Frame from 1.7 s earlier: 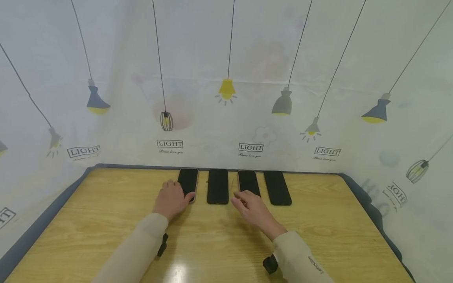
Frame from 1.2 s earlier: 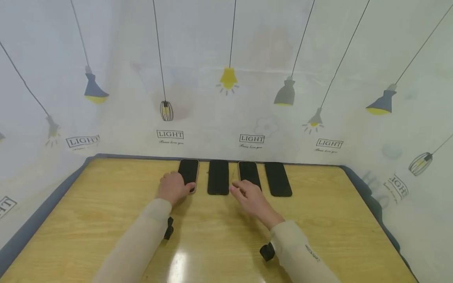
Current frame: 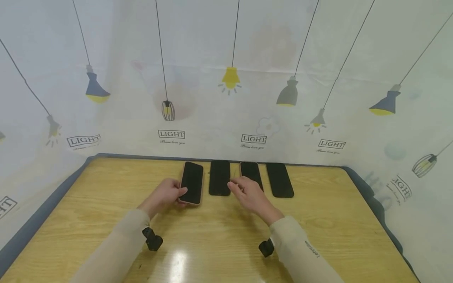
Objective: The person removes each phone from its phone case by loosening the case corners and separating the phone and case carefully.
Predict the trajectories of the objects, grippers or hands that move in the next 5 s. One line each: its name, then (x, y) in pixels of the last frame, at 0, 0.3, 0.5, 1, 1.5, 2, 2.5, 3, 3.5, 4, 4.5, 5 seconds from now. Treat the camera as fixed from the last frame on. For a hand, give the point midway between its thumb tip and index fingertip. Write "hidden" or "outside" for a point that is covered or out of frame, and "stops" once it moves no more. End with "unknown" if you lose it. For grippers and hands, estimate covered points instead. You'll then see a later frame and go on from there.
pink phone case: (192, 184) (196, 186) (202, 187) (212, 195) (215, 199) (217, 198) (218, 200) (214, 200) (215, 200) (215, 200) (214, 200) (211, 198)
smartphone with light blue edges: (192, 183) (196, 185) (202, 186) (212, 195) (215, 199) (216, 197) (218, 200) (214, 200) (215, 200) (215, 200) (214, 200) (211, 198)
left hand: (189, 190) (193, 193) (197, 195) (207, 203) (210, 207) (211, 206) (212, 208) (208, 206) (207, 208) (207, 207) (206, 208) (203, 205)

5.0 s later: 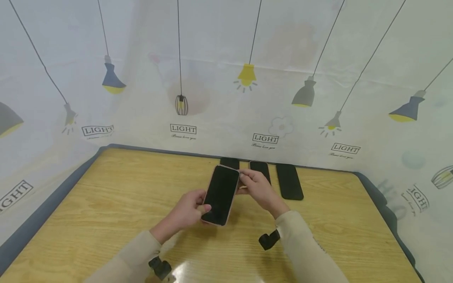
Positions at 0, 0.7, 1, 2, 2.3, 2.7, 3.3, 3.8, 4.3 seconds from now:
pink phone case: (220, 195) (216, 183) (215, 180) stops
smartphone with light blue edges: (220, 195) (216, 183) (215, 180) stops
left hand: (212, 201) (210, 192) (210, 189) stops
right hand: (235, 173) (228, 183) (226, 189) (224, 193) (227, 196) (228, 196) (223, 195) stops

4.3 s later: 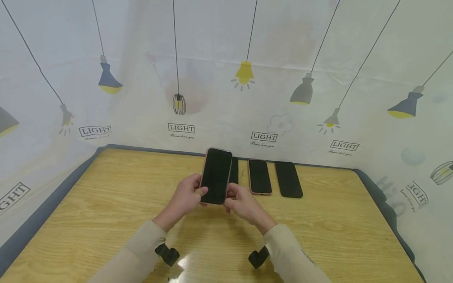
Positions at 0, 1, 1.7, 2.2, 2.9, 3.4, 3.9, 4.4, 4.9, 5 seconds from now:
pink phone case: (215, 177) (211, 178) (213, 181) (213, 181) (204, 182) (200, 180) (193, 172) (192, 167) stops
smartphone with light blue edges: (216, 176) (211, 177) (214, 180) (214, 180) (216, 182) (220, 181) (224, 182) (220, 192) (218, 200) (217, 201)
left hand: (209, 185) (207, 185) (208, 188) (208, 189) (205, 190) (198, 187) (191, 180) (189, 175) stops
right hand: (223, 196) (225, 194) (222, 196) (222, 197) (225, 194) (229, 193) (233, 195) (230, 205) (227, 212) (227, 212)

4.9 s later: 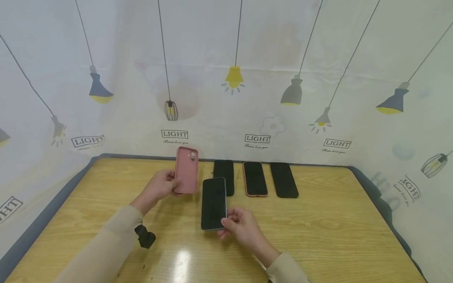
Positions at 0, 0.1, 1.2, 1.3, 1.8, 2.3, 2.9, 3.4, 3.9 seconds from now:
smartphone with light blue edges: (214, 204) (213, 205) (206, 221) (205, 222) (202, 223) stops
right hand: (223, 215) (223, 216) (215, 231) (214, 232) (210, 234) (211, 239) (216, 231) (224, 211) (229, 206)

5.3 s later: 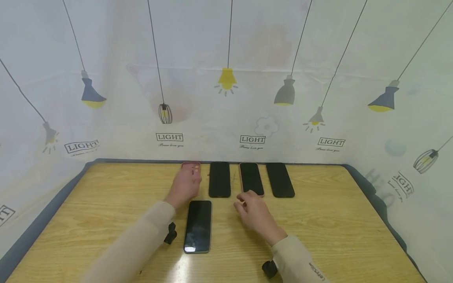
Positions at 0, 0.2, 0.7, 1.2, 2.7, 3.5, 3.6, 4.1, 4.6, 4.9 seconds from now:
smartphone in black case: (219, 179) (219, 179) (219, 179) (221, 177) (223, 178) (220, 186) (221, 190) (226, 196) stops
right hand: (236, 198) (238, 196) (240, 196) (241, 197) (243, 189) (241, 186) (241, 184) (242, 176) stops

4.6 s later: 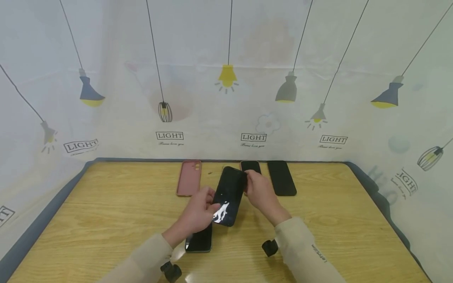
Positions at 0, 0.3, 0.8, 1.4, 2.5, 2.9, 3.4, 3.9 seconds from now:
smartphone in black case: (229, 197) (229, 197) (230, 198) (231, 198) (229, 199) (225, 196) (221, 189) (220, 183)
left hand: (219, 198) (220, 199) (221, 200) (222, 201) (218, 200) (214, 197) (212, 193) (212, 188)
right hand: (246, 173) (245, 173) (245, 175) (245, 177) (241, 176) (240, 173) (235, 183) (231, 190)

